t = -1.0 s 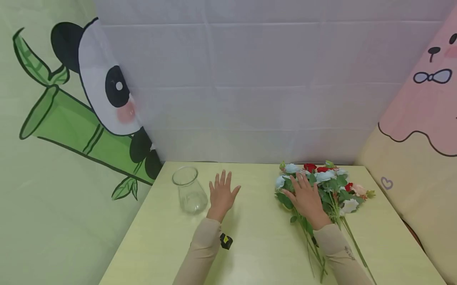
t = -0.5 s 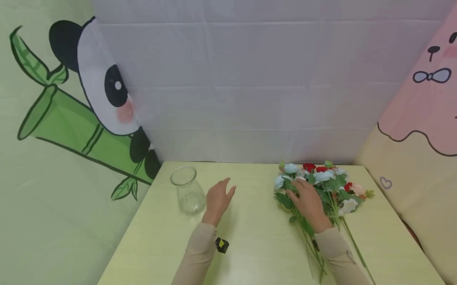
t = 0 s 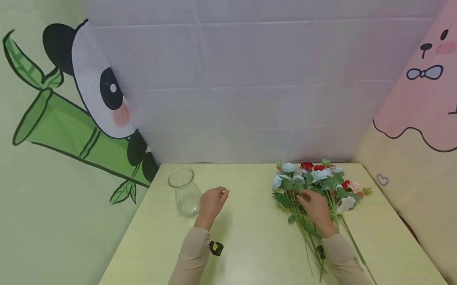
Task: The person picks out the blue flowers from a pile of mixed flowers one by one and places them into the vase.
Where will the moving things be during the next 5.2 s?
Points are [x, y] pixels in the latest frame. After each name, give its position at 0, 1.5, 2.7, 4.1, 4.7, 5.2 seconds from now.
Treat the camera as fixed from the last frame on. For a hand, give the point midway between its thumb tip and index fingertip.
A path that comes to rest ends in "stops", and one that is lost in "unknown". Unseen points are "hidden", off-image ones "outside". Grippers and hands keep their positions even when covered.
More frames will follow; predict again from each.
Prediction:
light blue rose stem with two blooms and a bud: [285, 180] [285, 180] [289, 169] [283, 151] [269, 158] [254, 167]
left hand: [222, 190] [222, 205] [226, 209] [231, 208] [230, 200] [231, 190]
right hand: [291, 195] [290, 227] [287, 216] [277, 205] [270, 208] [264, 212]

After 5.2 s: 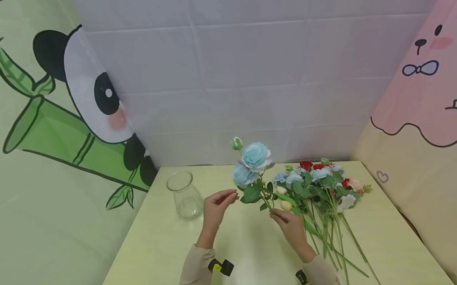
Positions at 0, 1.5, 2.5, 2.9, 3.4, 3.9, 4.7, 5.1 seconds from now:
light blue rose stem with two blooms and a bud: [253, 168] [241, 178] [235, 187] [234, 189] [235, 184] [244, 187] [238, 182] [229, 179]
left hand: [230, 193] [235, 198] [223, 193] [220, 192] [216, 181] [218, 178] [212, 177] [203, 176]
right hand: [264, 213] [252, 218] [267, 218] [268, 220] [269, 220] [270, 221] stops

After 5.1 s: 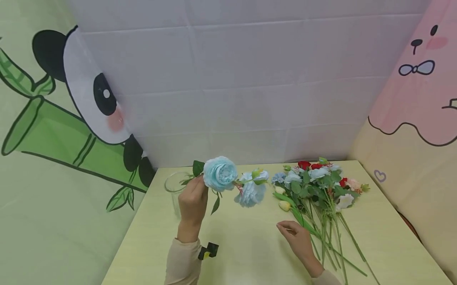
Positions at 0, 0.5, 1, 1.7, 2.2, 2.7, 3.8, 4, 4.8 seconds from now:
light blue rose stem with two blooms and a bud: [226, 180] [216, 178] [212, 177] [204, 172] [199, 170] [193, 168] [189, 169] [190, 171] [189, 174]
left hand: [201, 178] [194, 177] [192, 179] [185, 178] [182, 176] [178, 174] [175, 177] [176, 178] [171, 187]

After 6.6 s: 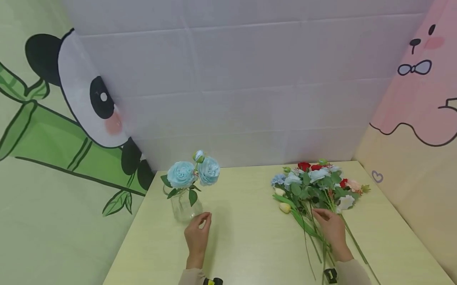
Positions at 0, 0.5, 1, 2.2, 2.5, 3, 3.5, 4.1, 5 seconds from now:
blue carnation stem: [278, 180] [278, 180] [278, 180] [278, 180] [278, 180] [278, 180] [278, 180] [276, 180] [267, 151]
right hand: [306, 210] [307, 216] [298, 219] [297, 220] [295, 219] [294, 220] [296, 219] [295, 217] [285, 202]

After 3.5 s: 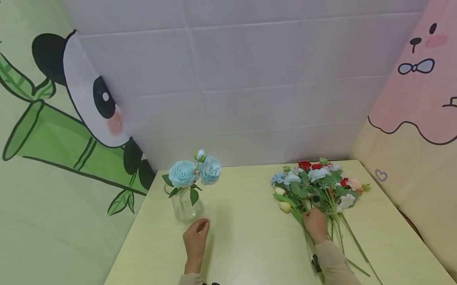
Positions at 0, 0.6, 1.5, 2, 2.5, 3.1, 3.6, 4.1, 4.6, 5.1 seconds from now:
blue carnation stem: [278, 179] [276, 179] [268, 150] [259, 149] [252, 149] [239, 155] [236, 157] [235, 162] stops
left hand: [203, 220] [202, 220] [209, 220] [223, 215] [235, 208] [248, 198] [253, 199] [256, 201] stops
right hand: [297, 217] [296, 216] [285, 201] [278, 200] [272, 202] [262, 207] [260, 207] [259, 211] stops

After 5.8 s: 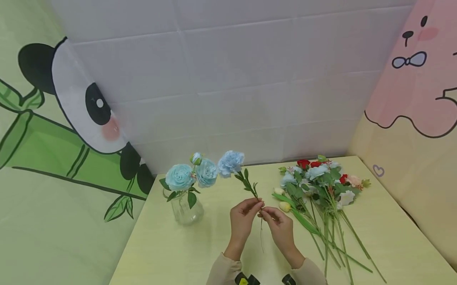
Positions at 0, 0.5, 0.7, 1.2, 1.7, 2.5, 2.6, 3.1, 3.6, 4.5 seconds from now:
blue carnation stem: [231, 164] [234, 162] [241, 164] [263, 179] [283, 193] [288, 210] [287, 211] [282, 211] [276, 208] [260, 197]
left hand: [255, 201] [252, 201] [249, 200] [240, 196] [239, 196] [228, 191] [227, 190] [218, 188] [213, 187] [204, 185]
right hand: [255, 211] [262, 209] [267, 209] [270, 210] [271, 212] unknown

